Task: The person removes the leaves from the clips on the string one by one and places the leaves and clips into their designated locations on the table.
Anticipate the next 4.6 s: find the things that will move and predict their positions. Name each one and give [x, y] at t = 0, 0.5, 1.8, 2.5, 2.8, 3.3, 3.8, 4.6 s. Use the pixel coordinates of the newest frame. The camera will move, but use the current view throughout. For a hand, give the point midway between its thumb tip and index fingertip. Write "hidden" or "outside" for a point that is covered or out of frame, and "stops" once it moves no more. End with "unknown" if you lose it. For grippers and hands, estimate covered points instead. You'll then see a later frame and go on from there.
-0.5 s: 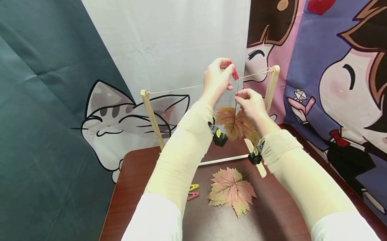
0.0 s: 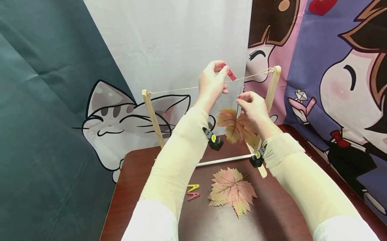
red clothespin: [230, 73] [234, 82] [212, 121] [204, 145] [202, 153] [195, 172] [192, 189] [187, 198]
autumn maple leaf: [236, 125] [232, 131] [228, 149] [229, 159] [230, 162] [230, 175] [228, 181] [228, 183]
left hand: [227, 63] [233, 74] [211, 116] [201, 144] [198, 154] [193, 173] [189, 190] [183, 200]
right hand: [238, 99] [240, 104] [247, 128] [251, 139] [253, 144] [252, 157] [251, 166] [251, 168]

